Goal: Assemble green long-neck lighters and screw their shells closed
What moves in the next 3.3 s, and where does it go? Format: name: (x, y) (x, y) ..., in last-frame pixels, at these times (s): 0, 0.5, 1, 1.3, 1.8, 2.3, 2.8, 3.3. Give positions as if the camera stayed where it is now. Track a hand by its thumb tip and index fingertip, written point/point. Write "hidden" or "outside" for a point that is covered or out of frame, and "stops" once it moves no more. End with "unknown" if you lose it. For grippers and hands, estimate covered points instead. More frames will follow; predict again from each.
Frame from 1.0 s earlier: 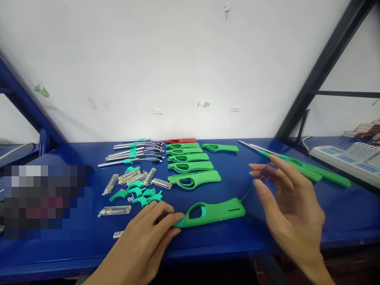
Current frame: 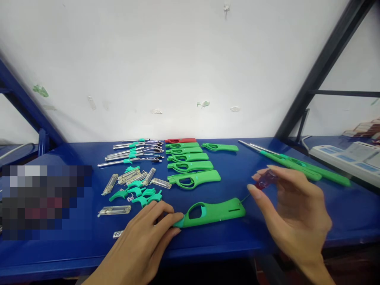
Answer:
purple-handled screwdriver: (264, 181) (264, 184) (263, 181) (269, 186) (266, 205) (263, 206) (262, 204) (208, 187)
left hand: (173, 223)/(188, 214) (173, 223)/(188, 214) (172, 224)/(188, 214) (173, 224)/(188, 214) (174, 223)/(188, 216) (173, 223)/(188, 216) (173, 224)/(187, 219) (174, 224)/(187, 222)
right hand: (249, 191)/(276, 168) (249, 194)/(276, 172) (248, 192)/(269, 168) (252, 192)/(282, 175) (240, 202)/(237, 198) (242, 200)/(240, 206) (243, 198)/(243, 206) (207, 184)/(199, 190)

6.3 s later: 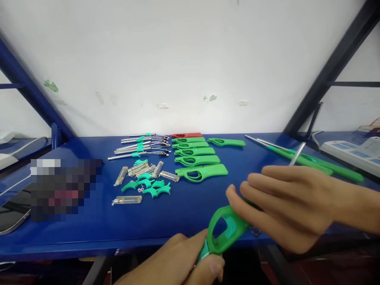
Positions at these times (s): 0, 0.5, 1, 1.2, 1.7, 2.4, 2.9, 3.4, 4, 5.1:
purple-handled screwdriver: (270, 202) (259, 227) (274, 209) (255, 207) (244, 213) (229, 212) (225, 216) (263, 183) (270, 186) (259, 207)
green upper shell half: (236, 222) (236, 234) (235, 215) (231, 208) (224, 212) (218, 209) (217, 210) (249, 176) (264, 178) (267, 177)
green lower shell half: (237, 230) (237, 242) (234, 223) (230, 216) (222, 218) (214, 217) (214, 219) (223, 210) stops
metal lighter neck with teal collar and wires: (203, 253) (196, 241) (189, 230) (187, 227) (181, 213) (181, 212) stops
teal trigger: (230, 226) (228, 230) (226, 216) (225, 205) (218, 210) (215, 208) (213, 209) (213, 211) (214, 212) (145, 183)
right hand: (240, 205)/(229, 198) (236, 236)/(253, 223) (245, 196)/(237, 197) (225, 219)/(237, 198) (222, 234)/(223, 206) (208, 228)/(203, 200) (206, 212)/(204, 205) (237, 184)/(232, 171) (251, 186)/(245, 181) (241, 202)/(232, 201)

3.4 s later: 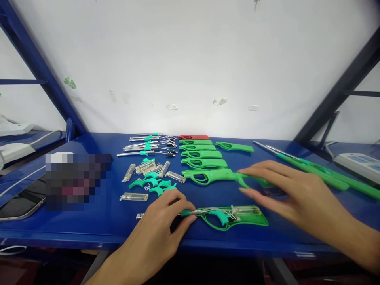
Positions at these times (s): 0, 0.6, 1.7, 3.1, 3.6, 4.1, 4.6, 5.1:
purple-handled screwdriver: (274, 192) (280, 195) (267, 216) (265, 220) (266, 222) (268, 225) (268, 224) (267, 256)
green upper shell half: (261, 183) (273, 186) (277, 186) stops
teal trigger: (220, 216) (221, 216) (153, 182) (152, 182) (152, 182) hidden hidden hidden
clear fuel tank: (246, 211) (246, 211) (244, 209) (237, 202) (235, 209) (239, 204) (240, 205) (223, 220)
left hand: (190, 212)/(197, 213) (208, 211)/(213, 217) (157, 190)/(159, 196) (223, 211)/(223, 199) (205, 207)/(221, 213) (143, 178)/(143, 185) (136, 179)/(140, 186) (214, 224)/(213, 224)
right hand: (247, 191)/(241, 177) (259, 194)/(253, 187) (248, 209)/(239, 207) (263, 208)/(233, 195) (261, 208)/(230, 202) (249, 208)/(230, 196) (250, 208)/(233, 192) (240, 227)/(220, 215)

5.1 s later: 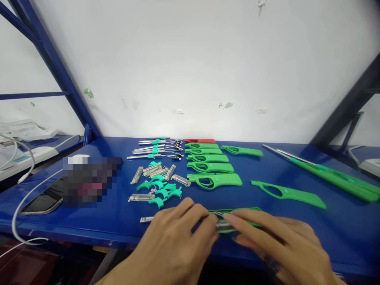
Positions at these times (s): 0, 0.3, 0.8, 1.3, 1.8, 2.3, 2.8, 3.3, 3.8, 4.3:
purple-handled screwdriver: (274, 268) (305, 235) (276, 221) (265, 221) (264, 221) stops
metal lighter neck with teal collar and wires: (189, 215) (189, 215) (189, 215) (189, 215) (189, 211) (188, 211) (148, 142) (140, 136) (141, 140) (141, 144)
clear fuel tank: (227, 226) (139, 164) (128, 179) stops
left hand: (217, 229)/(217, 229) (133, 170)/(131, 172) (129, 177)/(125, 186) (174, 223)/(202, 217) (157, 234)/(208, 205) (173, 229)/(213, 206) (148, 147)/(156, 144) (148, 139)/(145, 136) (146, 142)/(142, 140) (145, 147)/(141, 143)
right hand: (246, 234)/(225, 221) (272, 205)/(259, 198) (257, 204)/(245, 197) (245, 208)/(238, 205) (248, 209)/(238, 207) (249, 208)/(237, 207) (249, 209)/(237, 206) (249, 211)/(235, 207) (245, 210)/(235, 206) (247, 208)/(236, 207)

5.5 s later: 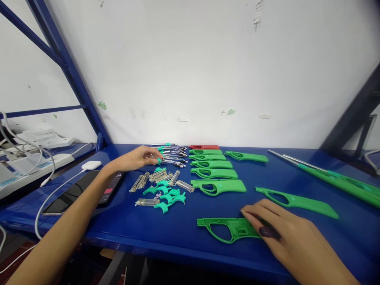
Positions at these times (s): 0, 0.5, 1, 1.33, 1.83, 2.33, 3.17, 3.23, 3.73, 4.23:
purple-handled screwdriver: (268, 232) (268, 232) (268, 232) (269, 233) (269, 232) (269, 233) (338, 220) (336, 220) (320, 222) (267, 221)
green upper shell half: (297, 202) (297, 202) (297, 202) (297, 202) (297, 202) (297, 202) (296, 201) (294, 202) (272, 205) (234, 211)
green lower shell half: (237, 229) (237, 229) (237, 229) (237, 229) (237, 229) (237, 229) (238, 228) (239, 228) (232, 212) (232, 217)
left hand: (162, 163)/(162, 161) (163, 166)/(162, 163) (165, 165)/(164, 161) (165, 165)/(165, 161) (165, 163)/(166, 157) (166, 161)/(166, 156) (221, 258)/(234, 251) (222, 255)/(231, 242) (220, 250)/(224, 231) (191, 220)/(205, 213)
right hand: (251, 218)/(241, 214) (252, 219)/(241, 214) (251, 218)/(241, 215) (251, 217)/(240, 214) (250, 218)/(242, 214) (250, 218)/(241, 215) (303, 205)/(300, 194) unknown

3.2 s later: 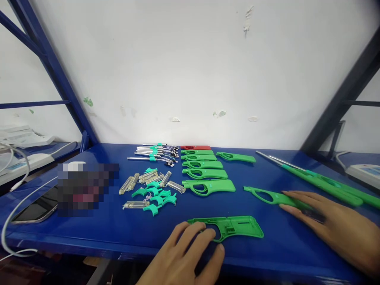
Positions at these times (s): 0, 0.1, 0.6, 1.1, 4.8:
purple-handled screwdriver: (315, 215) (313, 216) (300, 218) (254, 219) (301, 217)
green upper shell half: (280, 199) (278, 200) (258, 204) (224, 211) (235, 199)
green lower shell half: (227, 227) (228, 228) (222, 212) (223, 217) (235, 203)
green long-neck lighter: (316, 182) (316, 182) (316, 182) (316, 182) (204, 231)
left hand: (210, 259)/(223, 251) (211, 256)/(220, 242) (209, 251)/(214, 231) (182, 222)/(195, 214) (192, 238)/(202, 214)

